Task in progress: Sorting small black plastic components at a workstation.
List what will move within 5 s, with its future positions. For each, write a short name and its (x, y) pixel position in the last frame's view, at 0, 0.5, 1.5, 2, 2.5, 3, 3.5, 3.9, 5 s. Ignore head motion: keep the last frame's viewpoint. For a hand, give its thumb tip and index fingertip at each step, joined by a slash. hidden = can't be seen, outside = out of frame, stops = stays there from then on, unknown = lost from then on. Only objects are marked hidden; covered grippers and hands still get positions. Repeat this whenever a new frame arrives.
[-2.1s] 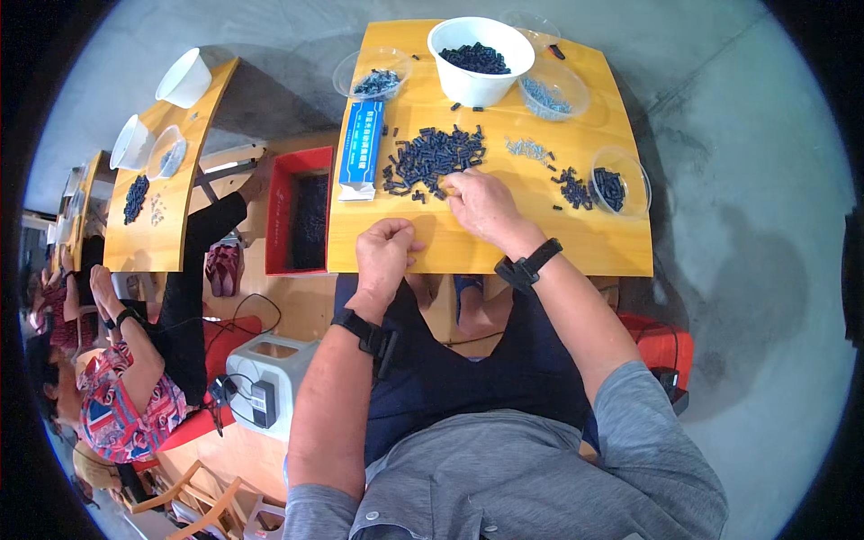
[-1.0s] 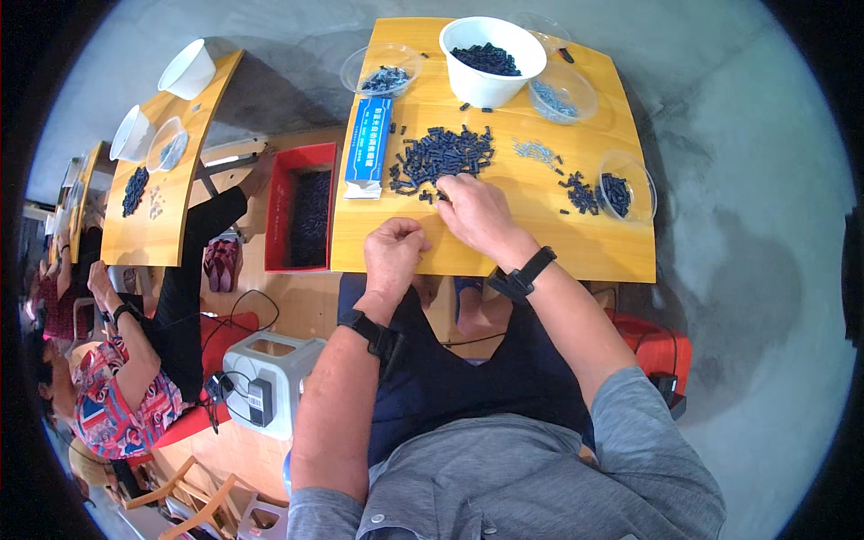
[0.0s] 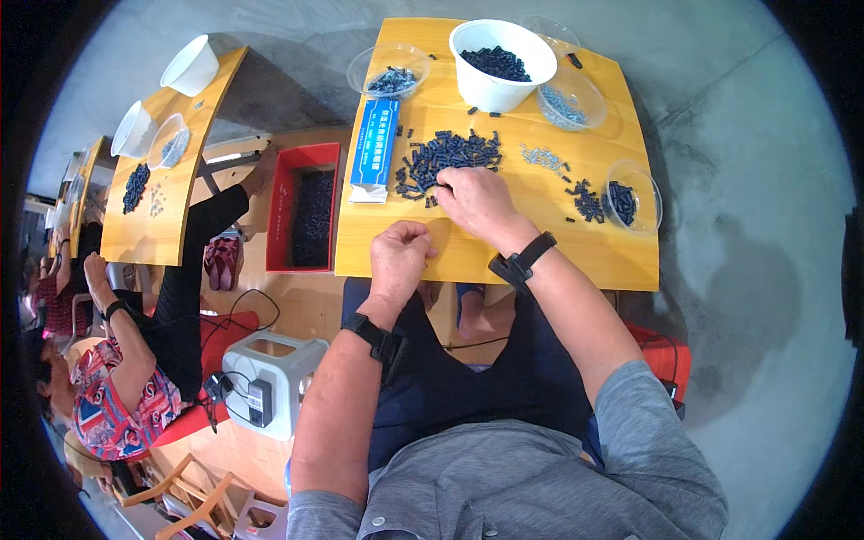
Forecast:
black plastic sleeve: hidden hidden (463, 227) hidden hidden hidden hidden hidden (446, 254)
left hand: (428, 236)/(427, 234) (427, 235)/(428, 234) (461, 245)/(457, 229) (433, 243)/(440, 236) (430, 254)/(435, 253) (435, 257)/(438, 256) (435, 259)/(438, 258) (436, 260)/(439, 258) (443, 260)/(447, 253)
right hand: (444, 188)/(450, 192) (444, 184)/(447, 186) (477, 224)/(468, 220) (467, 236)/(461, 240) (531, 166)/(529, 162) (533, 171)/(529, 165) (523, 168)/(525, 169) (531, 178)/(528, 173) (532, 186)/(529, 187)

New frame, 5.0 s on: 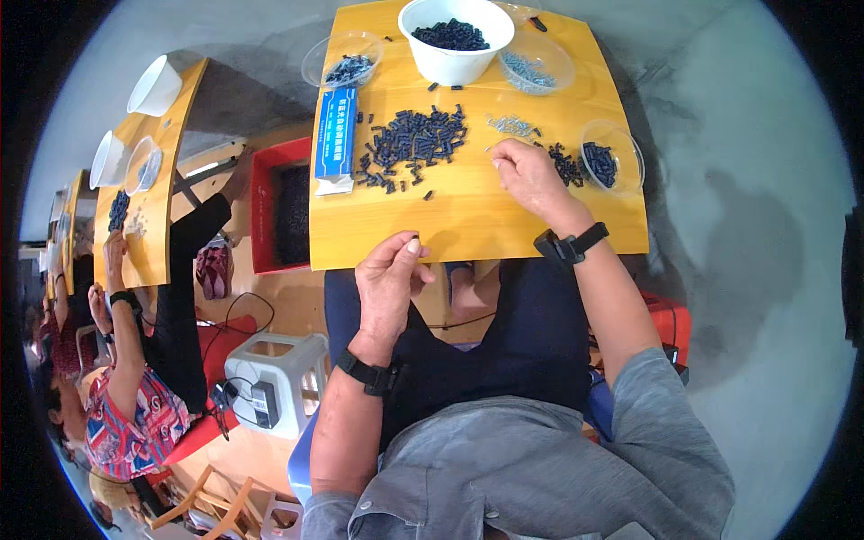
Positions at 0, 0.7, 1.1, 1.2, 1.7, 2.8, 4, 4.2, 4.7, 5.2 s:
black plastic sleeve: (416, 238) (435, 255) (436, 262) (437, 260) (447, 248) (453, 280) (434, 248) stops
small black plastic pin: (428, 194) (428, 194) (428, 194) (428, 194) (428, 194) (426, 199) (448, 228) (441, 231) (434, 232) hidden
left hand: (412, 244)/(417, 236) (434, 262)/(443, 258) (437, 267)/(446, 261) (439, 265)/(447, 259) (444, 259)/(455, 255) (453, 288)/(461, 283) (432, 258)/(441, 253) (431, 255)/(444, 256) stops
right hand: (498, 157)/(497, 159) (461, 252)/(444, 248) (452, 267)/(440, 266) (456, 265)/(442, 263) (466, 254)/(462, 246) (442, 198)/(433, 194) (458, 227)/(450, 225) (454, 232)/(446, 230) (448, 236)/(437, 226) (444, 237)/(443, 234)

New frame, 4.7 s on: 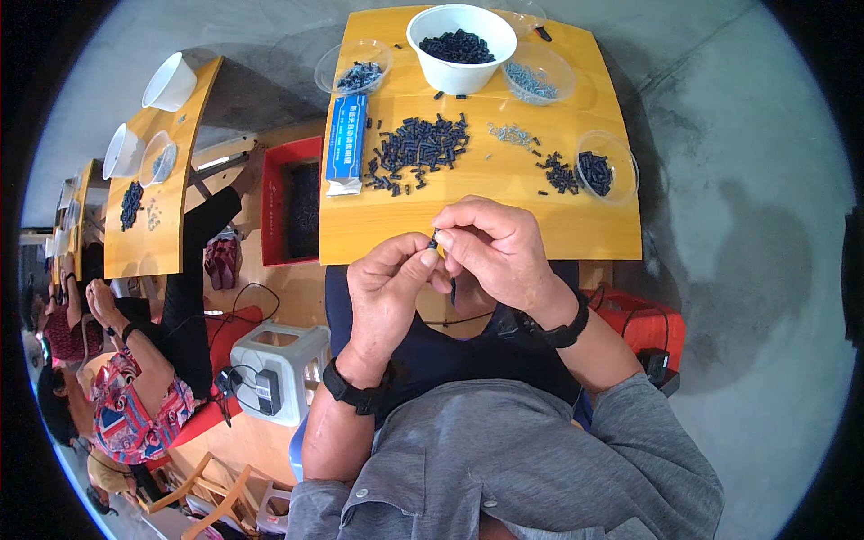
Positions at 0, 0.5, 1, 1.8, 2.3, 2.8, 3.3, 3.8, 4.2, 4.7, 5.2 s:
black plastic sleeve: (432, 244) (435, 242) (438, 240) (445, 236) (449, 234) (457, 248) hidden hidden hidden hidden hidden
left hand: (431, 254)/(443, 253) (433, 250)/(444, 250) (438, 249)/(451, 249) (444, 248)/(455, 248) (446, 246)/(452, 239) (449, 255)/(463, 248) (447, 265)/(460, 254) (442, 257)/(443, 243) (418, 241)/(419, 237) (412, 235)/(415, 234) (413, 234)/(418, 235)
right hand: (447, 237)/(437, 229) (444, 239)/(442, 236) (452, 239)/(444, 239) (455, 232)/(449, 241) (465, 206)/(462, 236) (462, 217)/(473, 278) (446, 237)/(459, 275) (588, 171)/(593, 184) (542, 169)/(545, 173) (438, 178)/(432, 174) (430, 177)/(430, 177)

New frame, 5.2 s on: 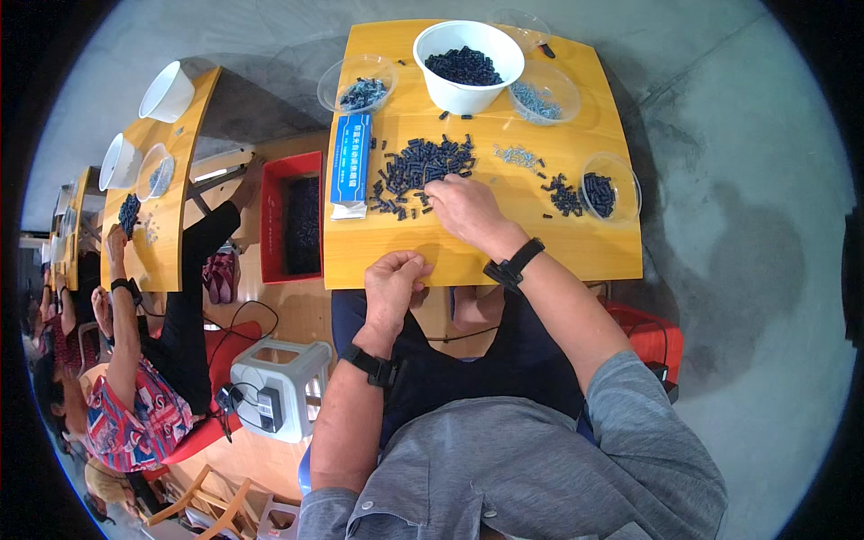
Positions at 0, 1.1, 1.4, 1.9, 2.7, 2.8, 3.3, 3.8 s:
black plastic sleeve: hidden hidden hidden hidden (406, 214) (410, 222) (420, 254) (404, 220)
left hand: (418, 257)/(422, 258) (414, 267)/(414, 260) (397, 261)/(395, 251) (398, 256)/(396, 248) (365, 245)/(357, 240) (366, 241)/(359, 236) (379, 248)/(375, 241) (397, 239)/(398, 228)
right hand: (435, 199)/(435, 198) (455, 215)/(458, 220) (426, 207)/(427, 206) (396, 207)/(404, 208) (412, 214)/(417, 217) (415, 226)/(420, 229) (422, 259)/(421, 261) (409, 223)/(407, 223)

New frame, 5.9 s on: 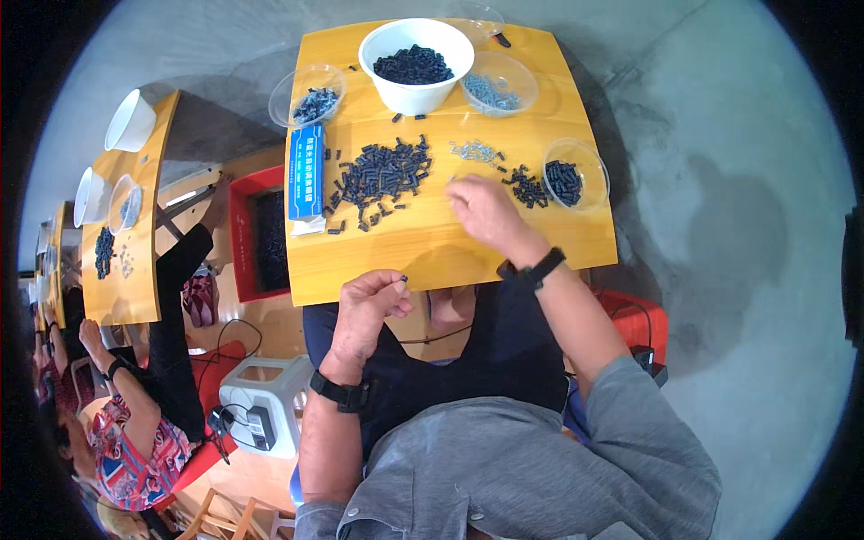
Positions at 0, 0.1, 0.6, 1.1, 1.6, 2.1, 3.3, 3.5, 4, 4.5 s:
tiny metal spring: hidden hidden hidden (403, 260) (407, 269) hidden (411, 279) (410, 273) hidden hidden
right hand: (450, 206)/(444, 204) (463, 183)/(458, 178) (458, 177)/(456, 175) (419, 256)/(407, 260) (417, 266)/(406, 268) (426, 284)/(427, 279) (423, 281)/(417, 278) (422, 279)/(422, 274) (421, 284)/(420, 282) (417, 253)/(418, 256)

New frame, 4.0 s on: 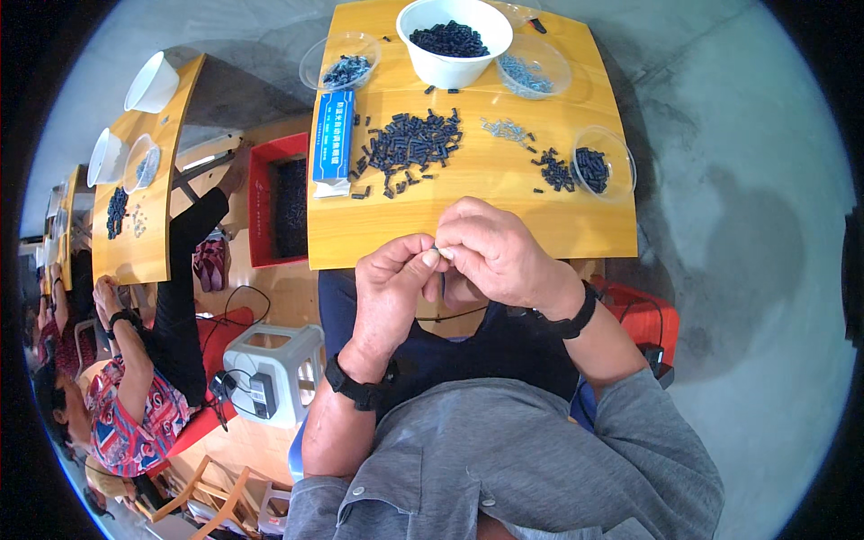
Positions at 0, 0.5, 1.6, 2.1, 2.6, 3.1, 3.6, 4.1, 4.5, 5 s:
small black plastic pin: (428, 177) (428, 177) (442, 219) (431, 232) (431, 236) hidden hidden hidden hidden hidden
left hand: (434, 253)/(444, 249) (433, 249)/(440, 247) (420, 248)/(427, 240) (424, 250)/(431, 242) (424, 249)/(433, 244) (428, 251)/(439, 248) (439, 259)/(448, 257) (439, 256)/(448, 255) (432, 255)/(437, 248) (434, 257)/(438, 245)
right hand: (448, 251)/(447, 248) (444, 222)/(445, 225) (453, 219)/(444, 217) (443, 231)/(434, 228) (441, 232)/(432, 229) (442, 237)/(435, 237) (450, 247)/(442, 244) (450, 249)/(440, 242) (460, 220)/(457, 266) (446, 231)/(441, 248)

